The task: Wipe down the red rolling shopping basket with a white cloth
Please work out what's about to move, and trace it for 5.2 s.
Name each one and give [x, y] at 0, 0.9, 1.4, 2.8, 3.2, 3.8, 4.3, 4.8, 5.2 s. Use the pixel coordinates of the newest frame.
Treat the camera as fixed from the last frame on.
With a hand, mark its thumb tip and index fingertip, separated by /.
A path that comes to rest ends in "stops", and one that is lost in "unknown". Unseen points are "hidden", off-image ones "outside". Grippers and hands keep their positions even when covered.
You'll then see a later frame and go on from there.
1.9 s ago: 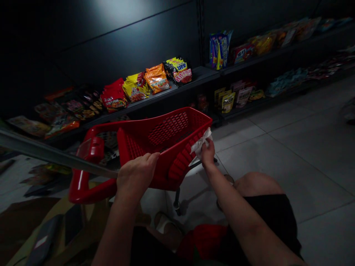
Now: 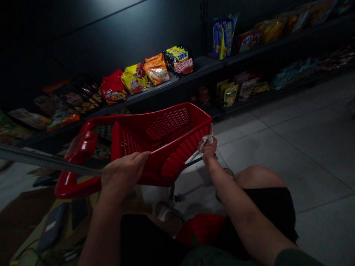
white cloth: [205, 143] [170, 182] [183, 170] [197, 140] [176, 156] [178, 160] [186, 151] [210, 136] [174, 164]
right hand: [207, 139]/[210, 134] [165, 184]/[168, 179] [183, 169]/[185, 167] [199, 135]/[198, 133] [178, 155]/[177, 150] [172, 166]/[175, 164] [179, 160]/[176, 156] [204, 142]/[204, 137] [178, 167]/[175, 164]

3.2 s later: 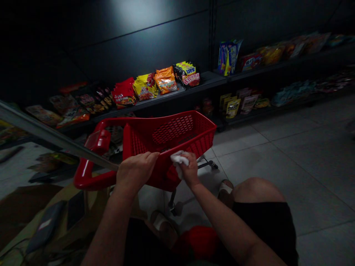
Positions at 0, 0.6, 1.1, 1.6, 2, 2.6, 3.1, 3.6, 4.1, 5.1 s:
red rolling shopping basket: [160, 148] [161, 149] [158, 148] [156, 149] [157, 148] [157, 149] [152, 154] [150, 153] [146, 151] [146, 151]
white cloth: [179, 161] [180, 166] [188, 157] [212, 145] [175, 170] [151, 166] [203, 146] [176, 159] [185, 143] [174, 140]
left hand: [153, 159]/[157, 155] [151, 161]/[154, 157] [151, 161]/[154, 156] [145, 162]/[149, 156] [146, 161]/[150, 156] [146, 162]/[149, 155] [142, 161]/[146, 157] [136, 163]/[138, 160] [181, 145]/[170, 127] [158, 140]/[139, 126]
right hand: [181, 161]/[181, 156] [174, 171]/[177, 170] [181, 166]/[179, 161] [206, 151]/[206, 145] [179, 173]/[176, 169] [153, 179]/[146, 173] [207, 139]/[203, 138] [178, 155]/[171, 154] [192, 137]/[188, 120] [201, 131]/[196, 120]

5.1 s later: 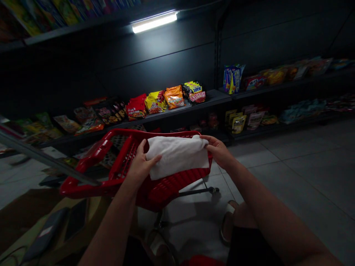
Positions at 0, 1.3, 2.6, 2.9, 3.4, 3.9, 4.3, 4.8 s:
red rolling shopping basket: [150, 167] [150, 167] [148, 167] [146, 167] [144, 166] [145, 166] [145, 164] [142, 158]
white cloth: [177, 155] [177, 161] [170, 166] [172, 169] [198, 161] [186, 167] [201, 161] [173, 188]
left hand: [162, 155]/[147, 140] [157, 152]/[154, 155] [143, 166]/[140, 171] [147, 167]/[143, 173] [147, 166]/[143, 172] [144, 169]/[140, 174] [143, 167]/[140, 170] [157, 170]/[154, 175]
right hand: [204, 148]/[200, 137] [205, 139]/[207, 140] [171, 172]/[166, 160] [162, 183]/[152, 177] [194, 164]/[191, 160] [186, 168]/[182, 165] [200, 165]/[199, 162] [177, 194]/[174, 185]

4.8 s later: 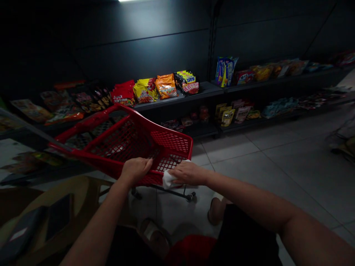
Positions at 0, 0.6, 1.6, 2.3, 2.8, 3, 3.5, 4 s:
white cloth: [170, 177] [185, 162] [193, 154] [191, 151] [193, 155] [190, 160] [193, 151] [193, 152]
left hand: [152, 161]/[149, 167] [147, 165]/[143, 172] [151, 165]/[146, 172] [150, 164]/[146, 172] [163, 164]/[158, 170] [161, 165]/[155, 172] [161, 168]/[155, 175] [163, 166]/[158, 172]
right hand: [174, 183]/[170, 175] [177, 183]/[171, 182] [192, 155]/[192, 151] [191, 158]/[190, 153] [192, 154]/[191, 152] [189, 165]/[188, 160] [192, 156]/[190, 153] [193, 155]/[193, 151]

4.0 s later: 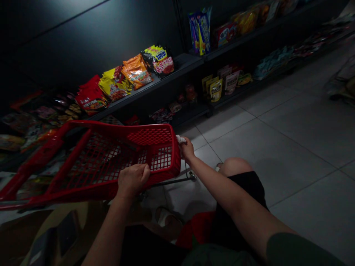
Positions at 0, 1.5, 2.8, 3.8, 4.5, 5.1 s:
red rolling shopping basket: [114, 160] [110, 161] [110, 161] [122, 160] [128, 156] [128, 155]
white cloth: [181, 140] [177, 152] [178, 154] [179, 150] [172, 156] [160, 177]
left hand: [147, 166]/[145, 173] [159, 143]/[157, 149] [161, 143]/[160, 148] [151, 153]/[146, 158] [157, 148]/[152, 154] [157, 148]/[152, 154]
right hand: [181, 143]/[180, 140] [181, 152]/[180, 144] [179, 155]/[178, 147] [179, 146]/[179, 141] [172, 158]/[171, 152] [160, 169]/[158, 164]

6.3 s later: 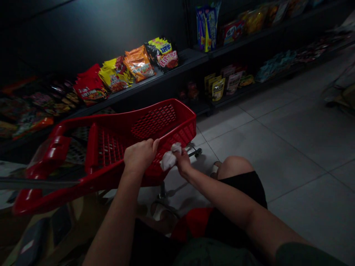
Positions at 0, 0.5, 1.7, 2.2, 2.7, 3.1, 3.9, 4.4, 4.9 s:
red rolling shopping basket: [126, 148] [124, 149] [123, 150] [122, 151] [126, 148] [125, 149] [123, 150] [121, 152] [120, 151]
white cloth: [171, 157] [183, 145] [185, 147] [175, 159] [163, 173] [175, 147] [155, 160] [185, 135] [190, 135]
left hand: [158, 141]/[151, 148] [155, 144]/[149, 150] [153, 145]/[147, 152] [153, 145]/[147, 151] [156, 143]/[149, 149] [156, 143]/[150, 149] [154, 146]/[148, 152] [152, 147]/[146, 153] [151, 148]/[144, 154]
right hand: [174, 152]/[175, 149] [187, 144]/[188, 141] [188, 145]/[189, 144] unknown

